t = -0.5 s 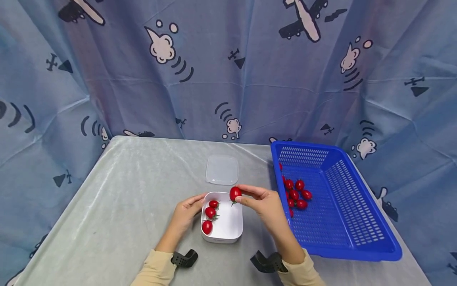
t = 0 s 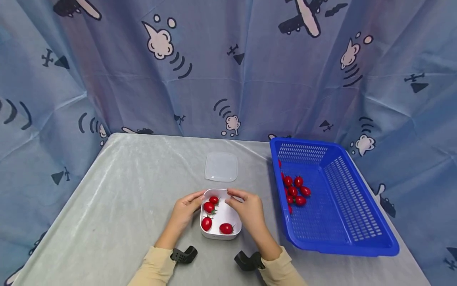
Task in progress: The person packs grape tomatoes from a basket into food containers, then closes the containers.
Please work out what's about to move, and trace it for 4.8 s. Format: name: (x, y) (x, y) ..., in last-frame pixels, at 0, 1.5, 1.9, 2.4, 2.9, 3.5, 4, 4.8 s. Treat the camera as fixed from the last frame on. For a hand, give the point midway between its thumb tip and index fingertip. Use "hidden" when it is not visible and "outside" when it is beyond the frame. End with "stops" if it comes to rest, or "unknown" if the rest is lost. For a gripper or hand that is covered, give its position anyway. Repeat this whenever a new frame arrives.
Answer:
red grape tomato: (280, 164) (280, 164) (280, 164) (280, 164) (280, 164) (281, 163) (284, 150) (253, 161)
right hand: (235, 195) (299, 145) (295, 149) (291, 155) (289, 159) (286, 162) (292, 148) (264, 158)

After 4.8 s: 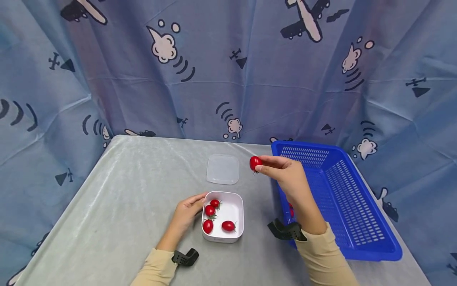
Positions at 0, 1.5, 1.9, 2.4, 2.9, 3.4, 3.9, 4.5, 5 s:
red grape tomato: (256, 164) (219, 202) (218, 205) (219, 207) (221, 213) stops
right hand: (266, 161) (227, 202) (226, 204) (226, 206) (237, 196) (298, 159) (309, 162) (311, 174) (307, 181)

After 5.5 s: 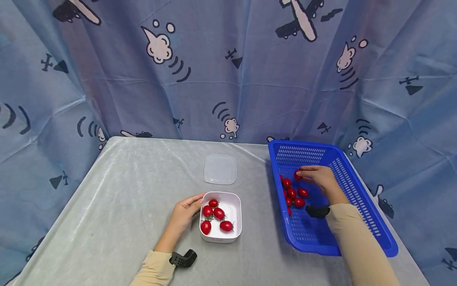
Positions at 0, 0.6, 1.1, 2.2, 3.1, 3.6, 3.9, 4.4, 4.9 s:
red grape tomato: (298, 175) (274, 165) (245, 182) (222, 198) (222, 204) (225, 206) stops
right hand: (305, 169) (281, 159) (254, 176) (230, 193) (227, 201) (231, 198) (256, 180) (293, 160) (300, 165)

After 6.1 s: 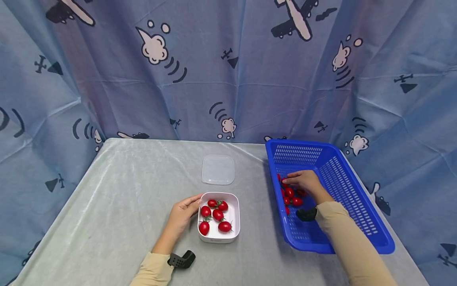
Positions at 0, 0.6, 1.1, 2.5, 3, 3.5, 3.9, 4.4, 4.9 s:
red grape tomato: (285, 183) (288, 172) (280, 167) (225, 205) (216, 215) (213, 218) (213, 219) (214, 223) (215, 227)
right hand: (292, 179) (295, 169) (288, 164) (233, 201) (221, 213) (220, 217) (220, 218) (219, 218) (245, 190)

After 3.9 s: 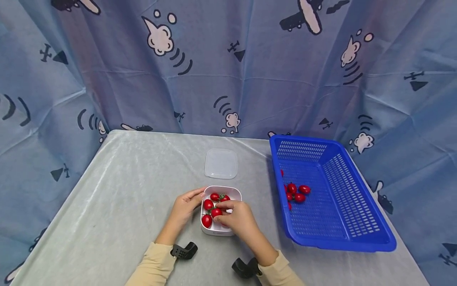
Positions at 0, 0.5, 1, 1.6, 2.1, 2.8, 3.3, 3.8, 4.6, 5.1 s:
red grape tomato: (282, 172) (282, 172) (282, 172) (282, 172) (282, 172) (282, 172) (283, 172) (283, 168) (280, 161) (261, 169)
right hand: (223, 213) (223, 213) (249, 185) (294, 155) (298, 155) (291, 166) (288, 170) (289, 165) (287, 157) (270, 166)

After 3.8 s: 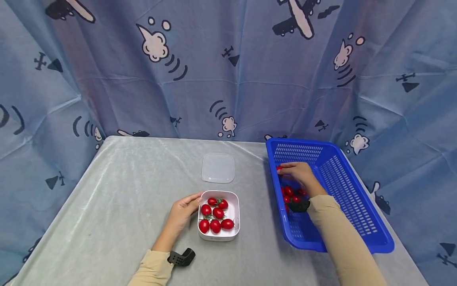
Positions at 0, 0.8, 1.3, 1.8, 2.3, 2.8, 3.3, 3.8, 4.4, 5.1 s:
red grape tomato: (280, 170) (275, 164) (257, 172) (243, 177) (233, 188) (221, 198) (215, 201) (212, 203) stops
right hand: (285, 168) (283, 159) (266, 168) (252, 175) (240, 184) (227, 194) (222, 198) (223, 200) (268, 173) (303, 168)

